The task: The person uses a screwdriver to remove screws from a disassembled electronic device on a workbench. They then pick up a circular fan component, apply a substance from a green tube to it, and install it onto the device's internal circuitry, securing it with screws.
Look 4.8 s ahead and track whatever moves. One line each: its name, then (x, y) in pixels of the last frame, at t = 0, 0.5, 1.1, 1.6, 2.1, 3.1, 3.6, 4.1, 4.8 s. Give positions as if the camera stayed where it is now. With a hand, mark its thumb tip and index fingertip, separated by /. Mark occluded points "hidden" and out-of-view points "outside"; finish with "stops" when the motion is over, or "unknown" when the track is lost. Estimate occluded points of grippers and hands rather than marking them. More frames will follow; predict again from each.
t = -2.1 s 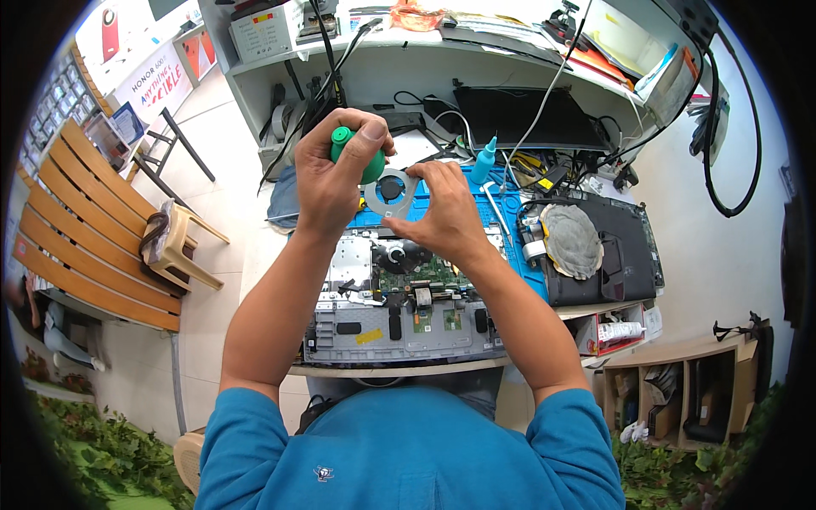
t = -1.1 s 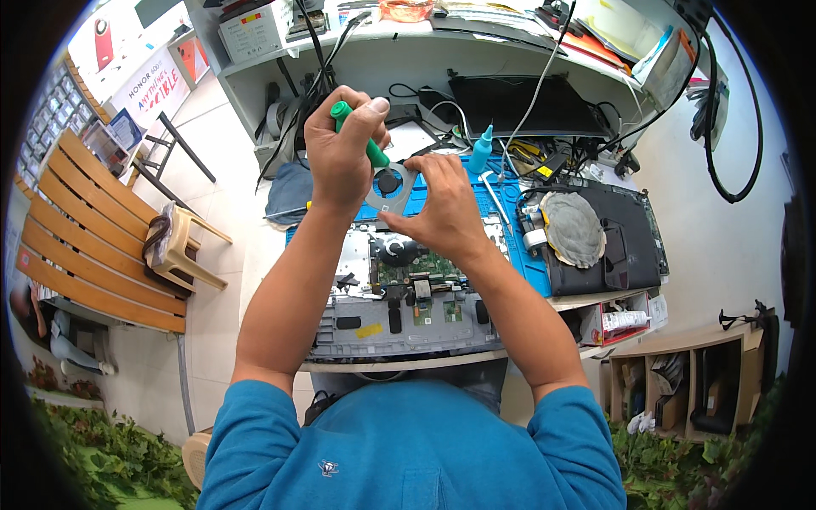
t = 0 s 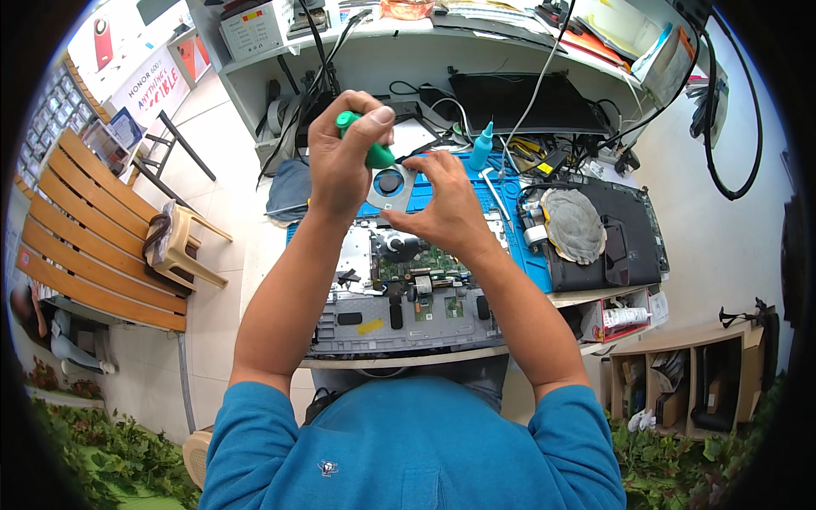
green rubber air blower bulb: (369, 145) (399, 162) (416, 259) (466, 286) (415, 249) (303, 173) stops
silver and black laptop cooling fan: (390, 186) (437, 185) (486, 186) (513, 206) (485, 207) (405, 198) (362, 243) (374, 237) (395, 217)
left hand: (378, 112)/(369, 131) (431, 154)/(416, 160) (437, 258)/(422, 252) (481, 283)/(461, 279) (425, 245)/(410, 239) (389, 206)/(393, 190) (365, 228)/(369, 226) (379, 223)/(385, 219) (386, 216)/(387, 191)
right hand: (389, 215)/(409, 166) (385, 212)/(401, 146) (475, 206)/(514, 168) (502, 223)/(538, 190) (479, 227)/(512, 188) (442, 203)/(404, 199) (433, 232)/(430, 231) (423, 240)/(419, 236) (412, 221)/(411, 227)

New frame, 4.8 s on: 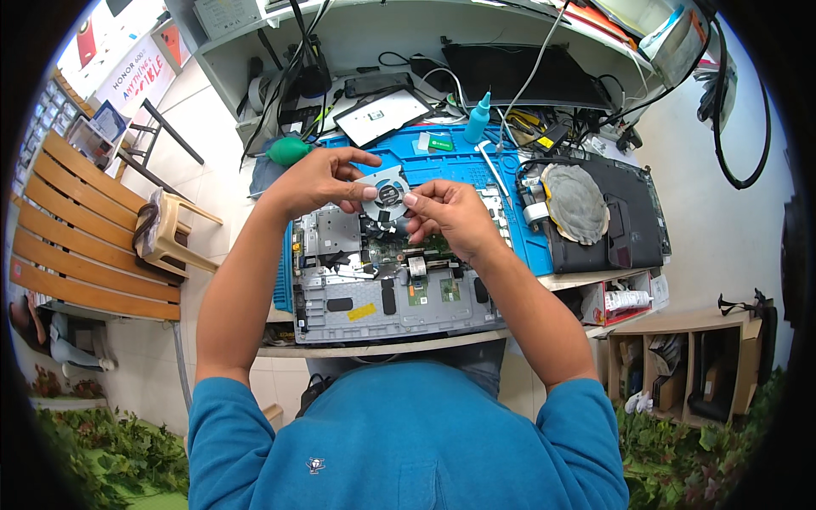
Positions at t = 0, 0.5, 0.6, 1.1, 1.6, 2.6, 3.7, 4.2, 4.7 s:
silver and black laptop cooling fan: (386, 194) (403, 212) (407, 213) (406, 217) (402, 217) stops
left hand: (377, 193)/(378, 166) (394, 203)/(404, 187) (401, 204)/(411, 188) (411, 208)/(425, 194) (408, 206)/(423, 192) stops
right hand: (405, 198)/(404, 205) (437, 234)/(431, 228) (441, 237)/(420, 226) (430, 251)/(408, 242) (422, 245)/(408, 242) (415, 246)/(411, 239) (412, 243)/(411, 234) (410, 249)/(410, 239) (408, 246)/(406, 239)

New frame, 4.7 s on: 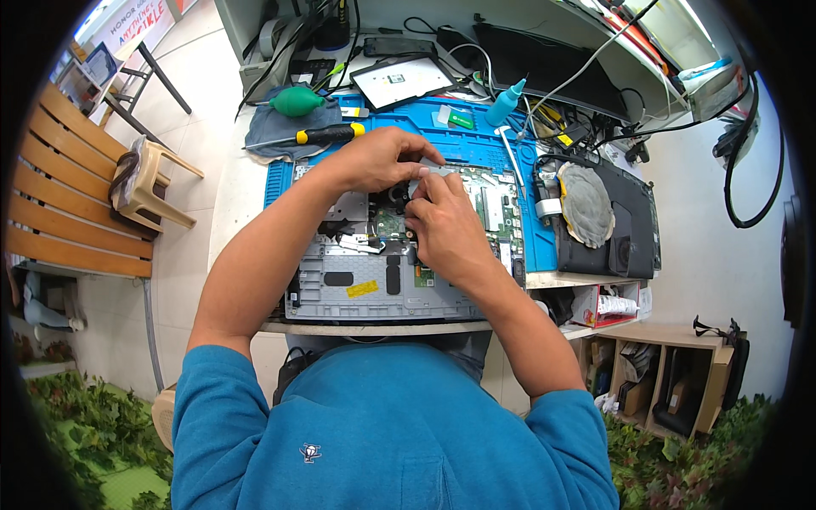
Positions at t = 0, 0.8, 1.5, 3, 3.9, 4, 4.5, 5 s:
silver and black laptop cooling fan: (405, 191) (407, 190) (426, 173) (414, 184) (395, 184) stops
left hand: (423, 173)/(437, 161) (424, 172)/(435, 160) (420, 158)/(425, 148) (432, 162)/(423, 148) (393, 170)/(392, 161) (393, 173)/(392, 164) stops
right hand: (414, 222)/(414, 214) (422, 217)/(418, 214) (417, 221)/(423, 220) (415, 193)/(414, 188) (437, 222)/(429, 213) (432, 224)/(424, 216) (423, 222)/(418, 216) (425, 219)/(420, 215)

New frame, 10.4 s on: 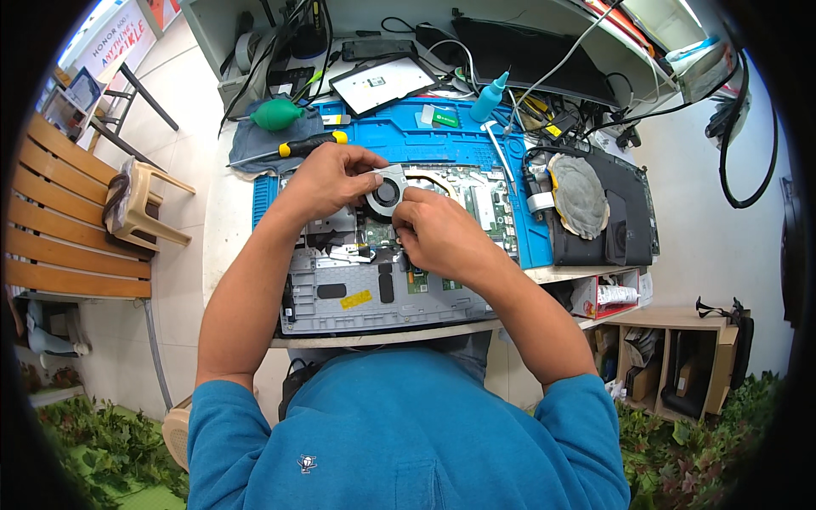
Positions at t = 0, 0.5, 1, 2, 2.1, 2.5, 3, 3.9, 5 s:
left hand: (381, 180)/(384, 169) (379, 179)/(383, 169) (375, 177)/(376, 168) (378, 187)/(382, 173) (379, 187)/(381, 175) (367, 175)/(366, 160) (366, 223)/(363, 198) (340, 242)/(377, 222) (333, 241)/(369, 219)
right hand: (408, 230)/(405, 232) (441, 216)/(437, 208) (437, 216)/(435, 207) (418, 232)/(417, 220) (419, 229)/(418, 218) (422, 226)/(419, 213) (426, 240)/(414, 218) (460, 250)/(434, 216) (435, 245)/(403, 219)

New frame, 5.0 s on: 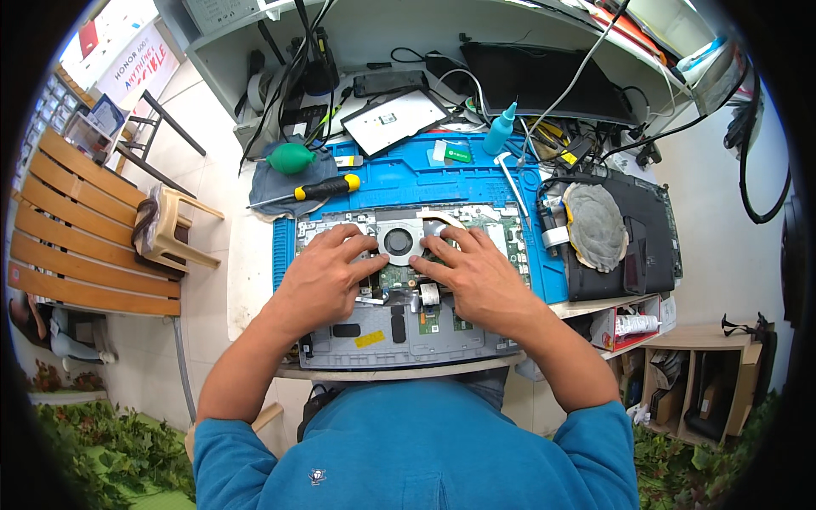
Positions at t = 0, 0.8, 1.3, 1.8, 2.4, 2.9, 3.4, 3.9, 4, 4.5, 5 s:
yellow and black screwdriver: (312, 191) (316, 191) (314, 178) (305, 101) (374, 87) (349, 81) (270, 118) (304, 170) (305, 174) (308, 179) (321, 179)
left hand: (350, 281)/(383, 259) (303, 203)/(315, 186) (300, 194)/(312, 164) (325, 120)/(308, 85) (387, 107)/(366, 69) (368, 102)/(337, 64) (293, 131)/(221, 89) (320, 173)/(255, 130) (323, 177)/(258, 135) (330, 189)/(264, 142) (347, 195)/(283, 137)
right hand: (449, 283)/(417, 259) (446, 270)/(424, 259) (444, 274)/(425, 260) (406, 259)/(409, 226) (408, 267)/(409, 229) (406, 267)/(407, 227) (410, 268)/(409, 228) (407, 262)/(404, 227) stops

